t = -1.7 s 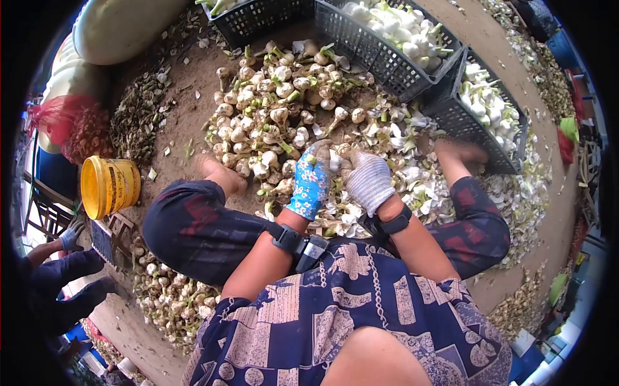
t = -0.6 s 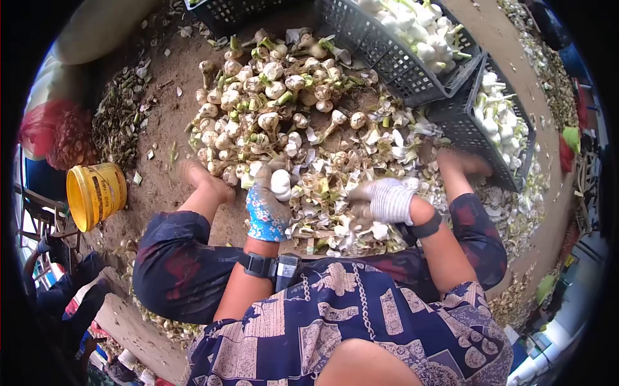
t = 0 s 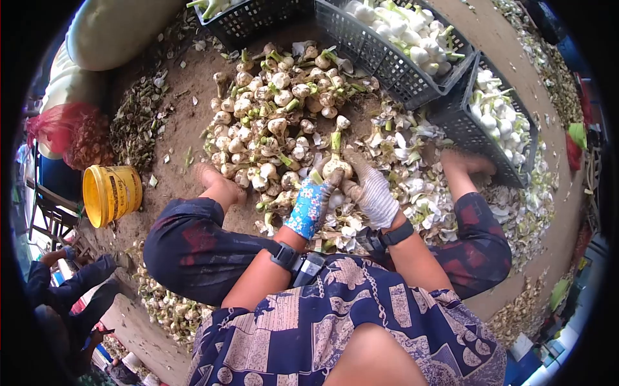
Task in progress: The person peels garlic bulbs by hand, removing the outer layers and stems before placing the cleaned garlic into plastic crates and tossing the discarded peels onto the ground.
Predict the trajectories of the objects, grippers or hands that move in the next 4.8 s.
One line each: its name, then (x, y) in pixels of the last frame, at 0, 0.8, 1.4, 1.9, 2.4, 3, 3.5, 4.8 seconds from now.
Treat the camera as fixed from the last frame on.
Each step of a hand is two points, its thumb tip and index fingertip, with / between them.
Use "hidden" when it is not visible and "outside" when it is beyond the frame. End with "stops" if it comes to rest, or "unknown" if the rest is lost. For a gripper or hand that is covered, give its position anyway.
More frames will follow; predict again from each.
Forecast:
garlic bulb with green stem: (298, 202) (319, 241) hidden hidden hidden hidden hidden (319, 173)
garlic bulb with green stem: (336, 170) (334, 209) (344, 187) (336, 182) (343, 195) (352, 212) hidden (353, 159)
left hand: (340, 174)/(337, 161) (314, 191)/(343, 192) (345, 197)/(339, 180) (320, 191)/(320, 186) (338, 204)/(334, 198) (331, 221)/(335, 209) (336, 229)/(346, 221) (303, 153)/(319, 144)
right hand: (344, 180)/(346, 152) (366, 216)/(352, 212) (351, 206)/(353, 199) (386, 207)/(395, 186) (344, 202)/(346, 194) (383, 215)/(392, 209) (350, 214)/(354, 207) (365, 148)/(356, 111)

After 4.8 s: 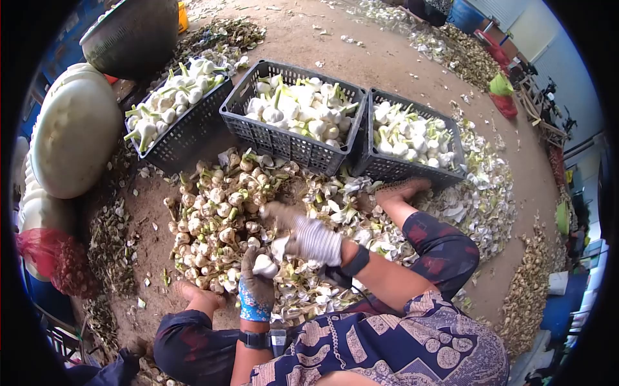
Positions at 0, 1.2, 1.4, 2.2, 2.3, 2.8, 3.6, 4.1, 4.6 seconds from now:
garlic bulb with green stem: hidden (268, 262) (279, 264) (285, 297) (284, 301) (281, 279) (266, 312) (260, 285) (256, 297)
left hand: (245, 256)/(257, 244) (271, 270)/(261, 252) (283, 274)/(272, 254) (294, 319)/(272, 294) (288, 320)/(273, 293) (270, 281)/(263, 261) (252, 304)/(271, 284) (245, 276)/(249, 266) (245, 282)/(247, 273)
right hand: (287, 237)/(270, 211) (282, 252)/(266, 237) (296, 255)/(283, 244) (294, 291)/(285, 283) (290, 296)/(280, 287) (291, 282)/(285, 284) (317, 268)/(314, 249) (273, 283)/(269, 277) (301, 255)/(299, 250)

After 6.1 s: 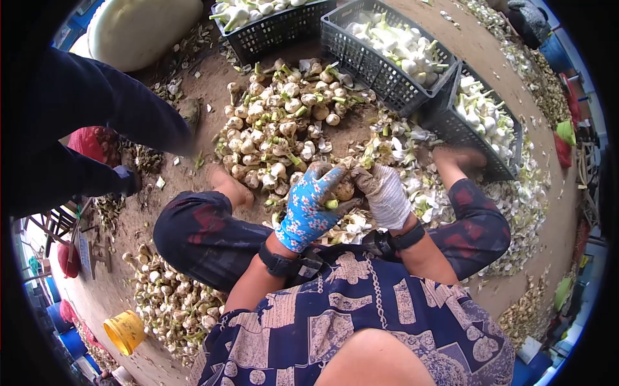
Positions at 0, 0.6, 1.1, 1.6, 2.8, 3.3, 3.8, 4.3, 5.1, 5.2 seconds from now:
garlic bulb with green stem: hidden (337, 205) (336, 199) (335, 194) (329, 197) (331, 194) (459, 121) hidden hidden hidden
garlic bulb with long stem: (343, 189) (351, 179) (343, 187) (341, 170) (346, 183) (355, 179) (464, 106) hidden hidden hidden
left hand: (355, 203)/(347, 167) (348, 174)/(349, 161) (332, 166)/(354, 174) (329, 159)/(335, 159) (330, 165)/(338, 163) (337, 164)/(337, 165) (337, 129)/(346, 127) (299, 154)/(304, 157) (361, 187)/(359, 149) (363, 197)/(362, 155)
right hand: (353, 173)/(349, 179) (385, 178)/(372, 175) (350, 199)/(355, 198) (402, 189)/(403, 176) (376, 218)/(371, 215) (355, 184)/(355, 154) (468, 109)/(470, 100) (353, 120)/(354, 107) (365, 167)/(360, 164) (364, 174)/(360, 174)

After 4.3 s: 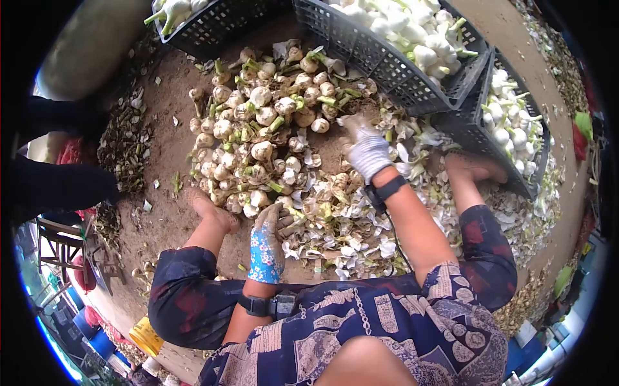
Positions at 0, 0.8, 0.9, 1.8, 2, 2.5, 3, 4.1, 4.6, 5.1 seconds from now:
garlic bulb with green stem: hidden (332, 271) (332, 283) (306, 260) (298, 287) (305, 244) (316, 269) (280, 258) (327, 272) (327, 284)
garlic bulb with green stem: hidden hidden hidden hidden hidden hidden hidden hidden (339, 250) (336, 270)
left hand: (272, 209)/(281, 203) (342, 276)/(338, 244) (344, 288)/(340, 263) (280, 267)/(306, 236) (264, 258)/(307, 269) (289, 226)/(314, 225) (302, 285)/(320, 244) (267, 237)/(274, 227) (344, 258)/(337, 225) (342, 282)/(328, 245)
right hand: (343, 138)/(345, 118) (343, 275)/(339, 261) (341, 283)/(339, 270) (304, 286)/(308, 277) (370, 299)/(360, 287) (313, 260)/(313, 251) (329, 227)/(331, 222) (344, 188)/(340, 177) (363, 279)/(359, 227) (352, 282)/(356, 282)

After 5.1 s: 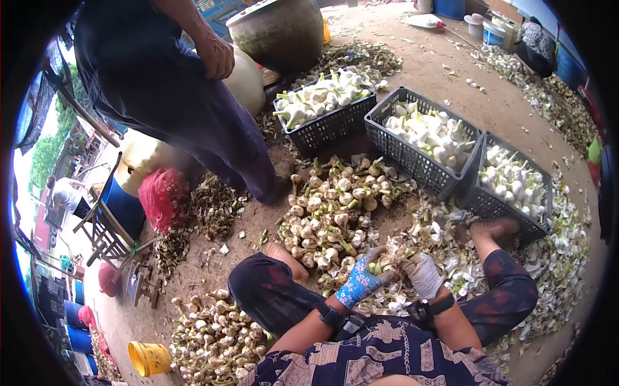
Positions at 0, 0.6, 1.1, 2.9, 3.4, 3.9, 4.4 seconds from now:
garlic bulb with green stem: (382, 277) (381, 281) (371, 267) (358, 262) (373, 267) (394, 251) hidden
garlic bulb with green stem: (389, 262) (385, 257) (384, 252) (373, 242) (387, 249) (399, 255) hidden
left hand: (393, 273)/(385, 248) (388, 259)/(390, 248) (370, 246)/(374, 240) (355, 243)/(359, 237) (381, 262)/(384, 249) (373, 235)/(386, 238) (358, 237)/(366, 239)
right hand: (399, 262)/(402, 273) (405, 254)/(397, 252) (433, 249)/(417, 251) (411, 261)/(418, 260) (384, 272)/(383, 242) (393, 258)/(393, 236) (521, 166)/(528, 160)

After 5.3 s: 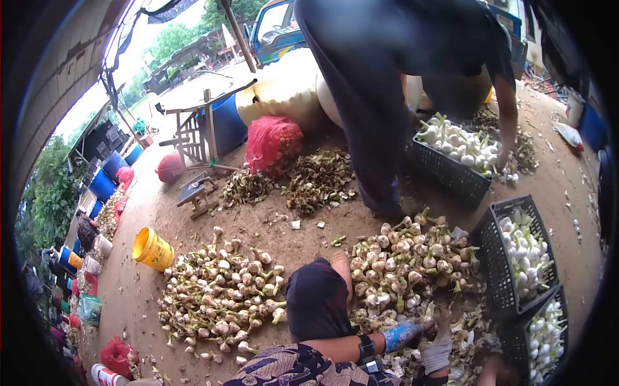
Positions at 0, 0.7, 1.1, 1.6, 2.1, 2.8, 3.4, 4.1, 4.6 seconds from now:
garlic bulb with green stem: hidden (439, 340) (428, 335) (441, 327) (424, 334) (404, 327) (403, 324) (410, 307) hidden
garlic bulb with green stem: hidden hidden hidden hidden hidden hidden hidden (442, 294) (429, 334)
left hand: (431, 329)/(431, 324) (431, 350)/(448, 326) (431, 324)/(440, 331) (439, 336)/(445, 315) (426, 321)/(437, 323) (412, 302)/(424, 313) (409, 297)/(413, 310) (420, 315)/(416, 290) (427, 348)/(439, 324)
right hand: (427, 332)/(448, 314) (449, 337)/(446, 339) (442, 344)/(441, 338) (430, 346)/(432, 343) (470, 377)/(475, 362) (417, 336)/(422, 321) (404, 346)/(405, 342) (456, 302)/(457, 295) (438, 338)/(437, 334)

